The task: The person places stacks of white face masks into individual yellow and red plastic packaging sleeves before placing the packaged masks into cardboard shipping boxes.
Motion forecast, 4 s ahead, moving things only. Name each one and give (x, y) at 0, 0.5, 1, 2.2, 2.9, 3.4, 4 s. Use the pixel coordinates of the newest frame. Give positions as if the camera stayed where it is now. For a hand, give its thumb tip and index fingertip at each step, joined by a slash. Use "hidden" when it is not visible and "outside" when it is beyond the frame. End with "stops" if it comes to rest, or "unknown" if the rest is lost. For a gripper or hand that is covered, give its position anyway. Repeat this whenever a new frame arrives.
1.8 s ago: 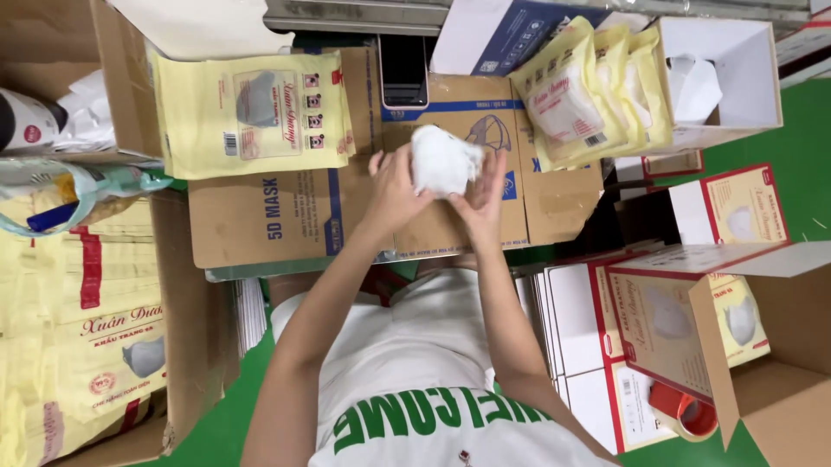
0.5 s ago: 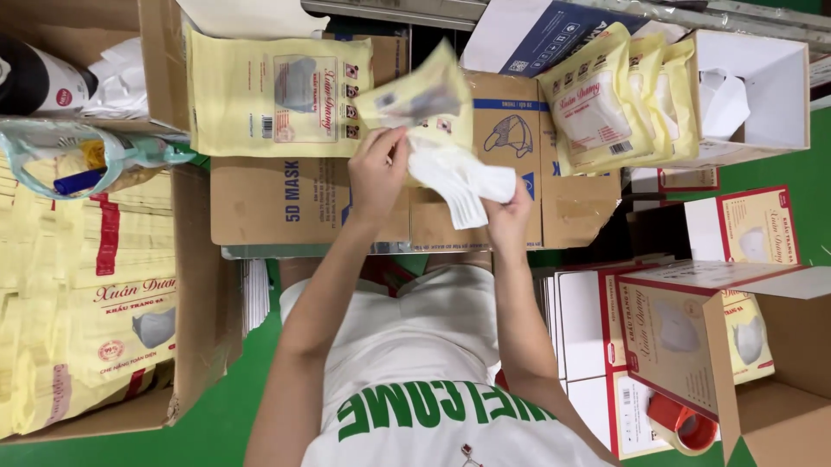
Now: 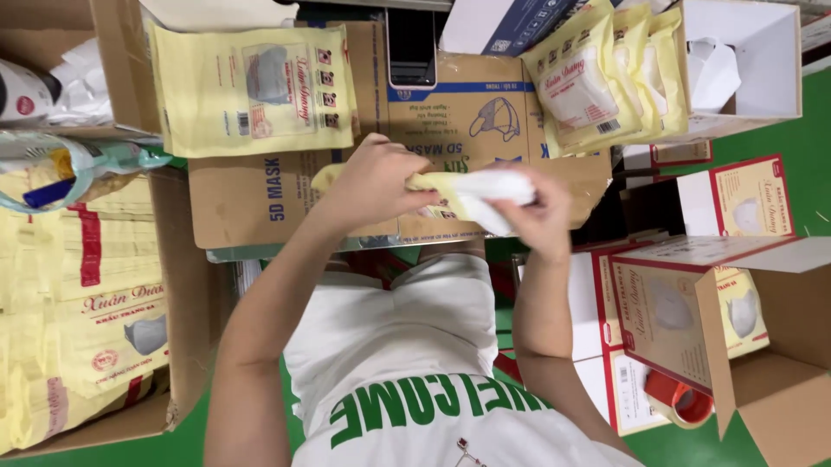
yellow plastic mask sleeve: (396, 189) (410, 209) (410, 209) (561, 89) stops
left hand: (436, 203)/(427, 182) (446, 188)/(424, 179) (431, 174)/(432, 168) (416, 191)/(413, 161) (410, 191)/(410, 161) stops
right hand: (484, 203)/(491, 183) (461, 212)/(449, 200) (460, 199)/(461, 195) (438, 179)/(435, 159) (429, 178)/(427, 171) stops

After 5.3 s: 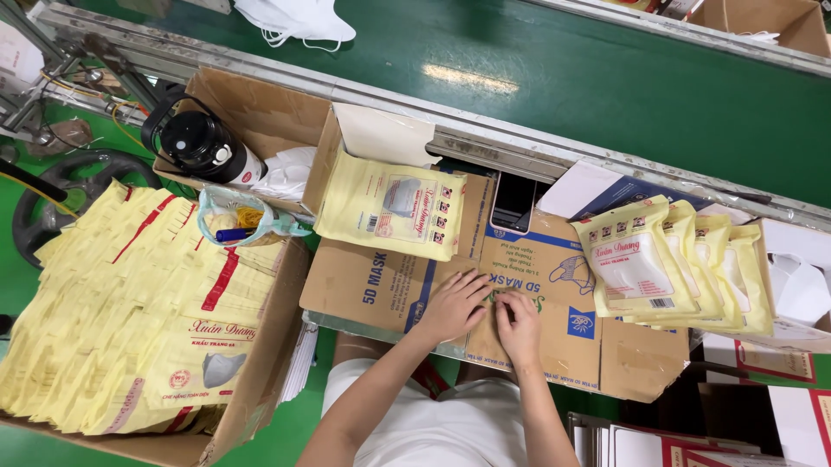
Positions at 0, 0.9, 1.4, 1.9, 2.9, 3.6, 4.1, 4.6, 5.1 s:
stack of white face masks: (299, 18) (299, 18) (299, 18) (299, 18) (384, 33) (596, 259) (517, 279) (509, 277) (501, 288)
left hand: (483, 310)/(489, 287) (482, 310)/(487, 286) (481, 310)/(487, 286) (482, 310)/(487, 287) (383, 69)/(325, 2) (573, 294)/(585, 241) (502, 322)/(504, 250) (491, 327)/(496, 260) (498, 321)/(487, 257)
right hand: (500, 304)/(500, 298) (499, 303)/(499, 297) (498, 303)/(498, 297) (498, 304)/(497, 298) (502, 302)/(502, 294) (537, 294)/(577, 269) (500, 318)/(556, 269) (492, 316)/(539, 267) (482, 317)/(532, 273)

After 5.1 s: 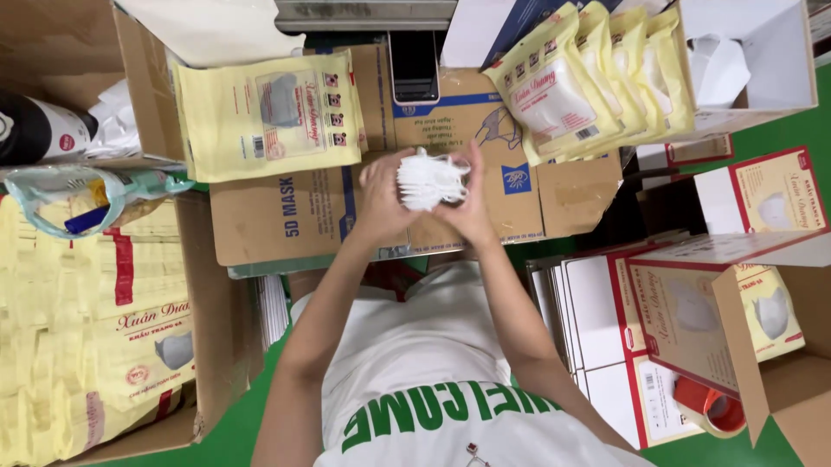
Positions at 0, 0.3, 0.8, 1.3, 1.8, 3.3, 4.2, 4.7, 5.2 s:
stack of white face masks: (430, 180) (420, 153) (449, 160) (464, 192) (456, 219) (441, 218) (463, 197) (456, 195) (490, 197)
yellow plastic mask sleeve: (270, 114) (270, 114) (270, 114) (270, 114) (270, 114) (270, 114) (266, 131) (387, 120) (433, 126)
left hand: (437, 215)/(405, 150) (423, 184)/(407, 162) (344, 138)/(336, 126) (420, 199)/(416, 191) (358, 193)/(354, 145) (323, 132)/(318, 118) (337, 143)/(323, 135) (384, 164)/(382, 152) (456, 204)/(455, 195)
right hand: (420, 216)/(459, 151) (448, 187)/(480, 155) (465, 177)/(473, 162) (476, 207)/(484, 184) (485, 230)/(488, 209) (471, 225)/(469, 208) (484, 213)/(493, 195) (472, 204)/(489, 176) (491, 201)/(512, 185)

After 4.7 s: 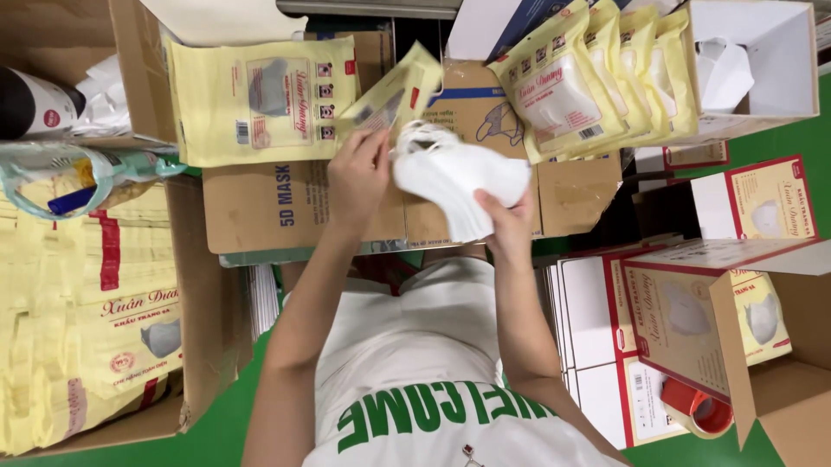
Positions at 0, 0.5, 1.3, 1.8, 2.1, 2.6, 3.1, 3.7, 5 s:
stack of white face masks: (462, 182) (498, 185) hidden hidden hidden hidden hidden hidden hidden
yellow plastic mask sleeve: (393, 97) (444, 106) (421, 204) (430, 195) (439, 196) (503, 68) (525, 74) (684, 130) (753, 319)
bunch of filled yellow mask packs: (636, 75) (636, 75) (636, 75) (636, 75) (636, 75) (654, 70) (719, 77) (798, 301) outside
left hand: (387, 145)/(385, 131) (462, 190)/(462, 181) (467, 190)/(450, 179) (443, 159)/(451, 151) (463, 173)/(464, 162) (526, 69)/(481, 15) (487, 70)/outside (616, 115)/(637, 38) (728, 296)/(740, 250)
right hand: (478, 191)/(497, 162) (498, 188)/(521, 173) (475, 217)/(470, 195) (491, 194)/(492, 184) (484, 194)/(487, 191) (620, 133)/(713, 124) (666, 140)/(709, 131) (769, 324)/outside (681, 319)/(719, 276)

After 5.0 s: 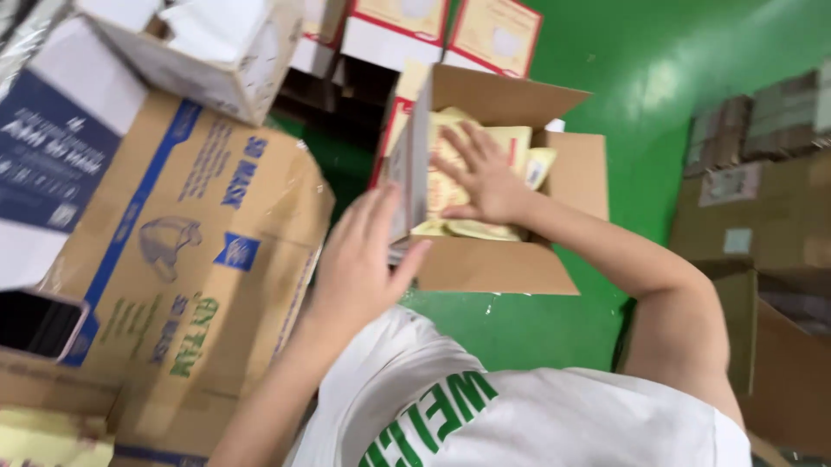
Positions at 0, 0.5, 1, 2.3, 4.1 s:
yellow plastic mask sleeve: (478, 179) (514, 191) hidden hidden hidden
white and red cardboard box: (487, 175) (503, 200) (495, 207) outside outside
orange tape dispenser: (511, 237) (511, 237) (511, 237) (538, 237) (549, 212)
left hand: (429, 249)/(402, 195) (494, 347)/(480, 248) (465, 228)/(439, 147) (355, 193)/(360, 208) (402, 254)/(396, 210)
right hand: (444, 213)/(435, 151) (633, 144)/(638, 111) (542, 198)/(537, 187) (580, 231)/(570, 229) (592, 27)/outside

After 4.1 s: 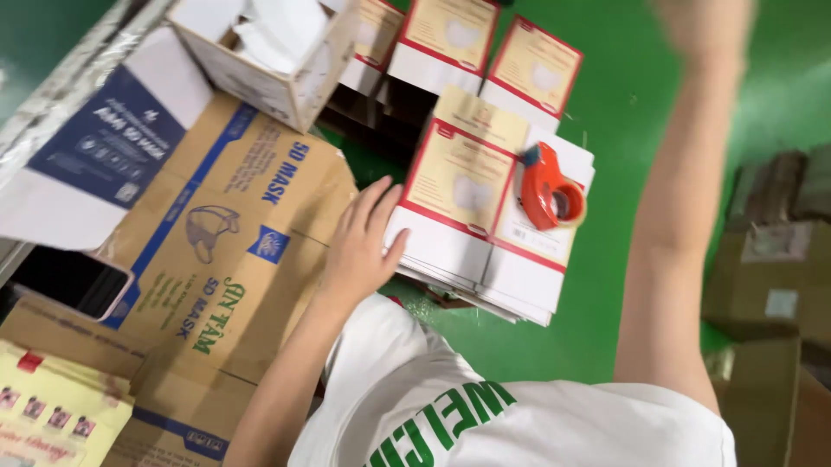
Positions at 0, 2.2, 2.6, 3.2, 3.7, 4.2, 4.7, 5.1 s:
white and red cardboard box: (530, 75) (594, 104) (578, 104) (559, 121) stops
stack of white face masks: hidden outside outside outside outside (222, 305) (207, 334) (209, 339)
left hand: (406, 231)/(396, 186) (485, 180)/(507, 150) (436, 195)/(438, 130) outside (47, 269)/outside (278, 294)/(164, 257) (266, 292)/(192, 268) (271, 298)/(186, 282)

